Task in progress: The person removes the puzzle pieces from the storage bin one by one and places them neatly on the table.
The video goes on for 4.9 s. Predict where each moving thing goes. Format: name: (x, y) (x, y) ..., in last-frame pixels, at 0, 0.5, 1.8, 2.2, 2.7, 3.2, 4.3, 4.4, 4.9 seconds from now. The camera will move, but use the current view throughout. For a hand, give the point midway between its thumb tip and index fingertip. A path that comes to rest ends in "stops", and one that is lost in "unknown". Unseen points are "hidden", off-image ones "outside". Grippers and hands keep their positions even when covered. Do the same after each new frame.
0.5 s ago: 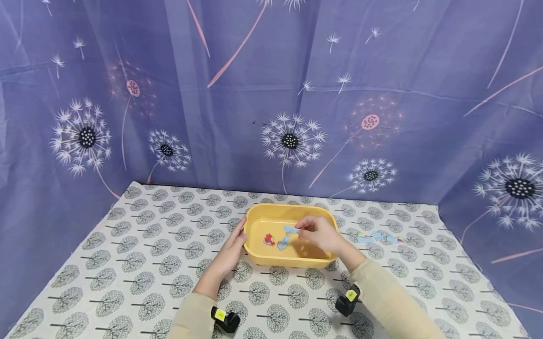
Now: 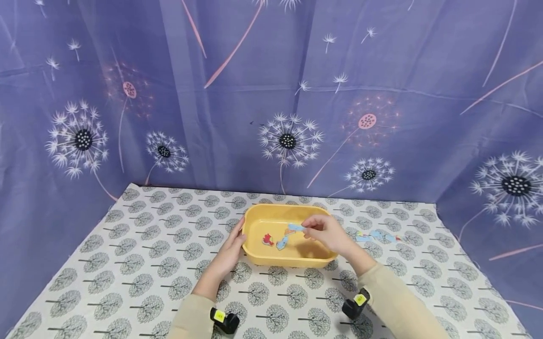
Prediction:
narrow light blue puzzle piece: (296, 228) (318, 225) (378, 231) (395, 234) (415, 237) (421, 238) stops
right hand: (307, 230) (329, 222) (389, 226) (405, 226) (426, 230) (435, 233) (441, 236) (441, 236) (431, 233)

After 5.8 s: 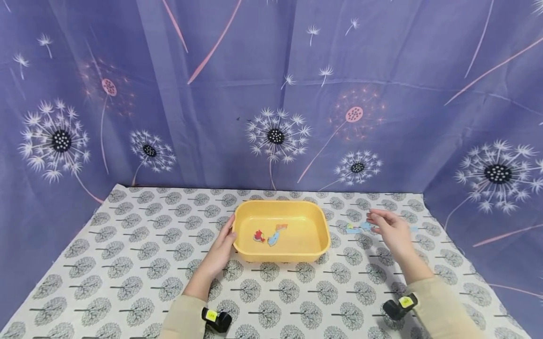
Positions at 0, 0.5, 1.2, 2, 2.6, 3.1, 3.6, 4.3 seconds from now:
right hand: (375, 212) (352, 210) (320, 209) (289, 218) (280, 228) (279, 235) stops

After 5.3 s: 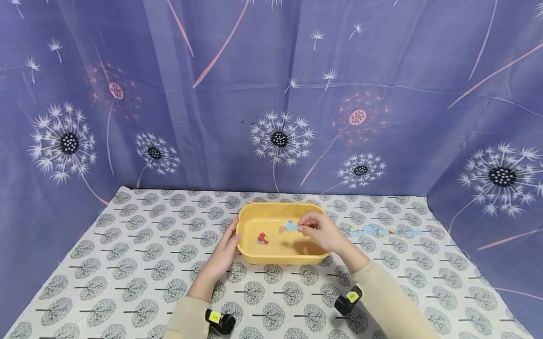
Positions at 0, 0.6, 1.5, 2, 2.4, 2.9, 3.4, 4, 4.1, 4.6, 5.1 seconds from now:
rounded light blue puzzle piece: (292, 226) (305, 222) (343, 226) (356, 234) (359, 238) (357, 241) (357, 243) stops
right hand: (301, 228) (315, 224) (352, 226) (366, 233) (369, 236) (368, 240) (367, 242) (368, 240) (369, 239) (369, 234) (354, 224)

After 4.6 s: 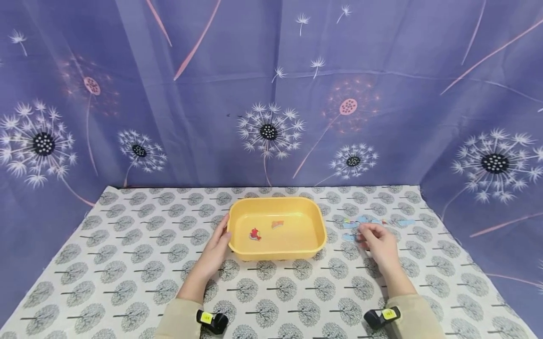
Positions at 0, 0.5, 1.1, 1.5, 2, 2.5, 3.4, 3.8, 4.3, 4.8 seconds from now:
right hand: (362, 226) (347, 217) (327, 214) (313, 213) (300, 216) (289, 219) (282, 224) (282, 225) (282, 229) (281, 230)

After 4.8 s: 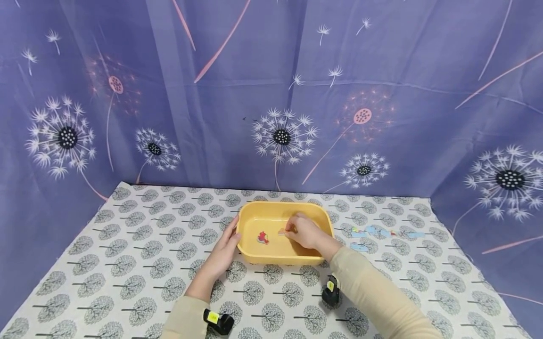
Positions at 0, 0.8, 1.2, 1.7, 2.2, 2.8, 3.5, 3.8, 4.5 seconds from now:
orange puzzle piece: (283, 233) (285, 229) (291, 226) (300, 226) (318, 228) (337, 231) (363, 234) (372, 236) (380, 244)
right hand: (289, 234) (292, 230) (298, 227) (307, 226) (325, 225) (344, 229) (371, 233) (379, 235) (387, 241)

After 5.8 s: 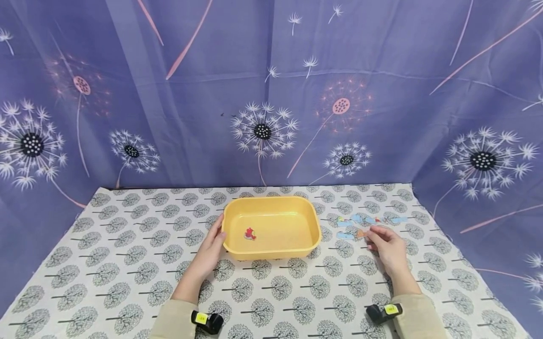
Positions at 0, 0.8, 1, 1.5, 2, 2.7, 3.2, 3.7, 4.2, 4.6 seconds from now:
right hand: (372, 230) (365, 224) (361, 221) (348, 213) (332, 208) (299, 211) (281, 216) (266, 221) (255, 222) (254, 226)

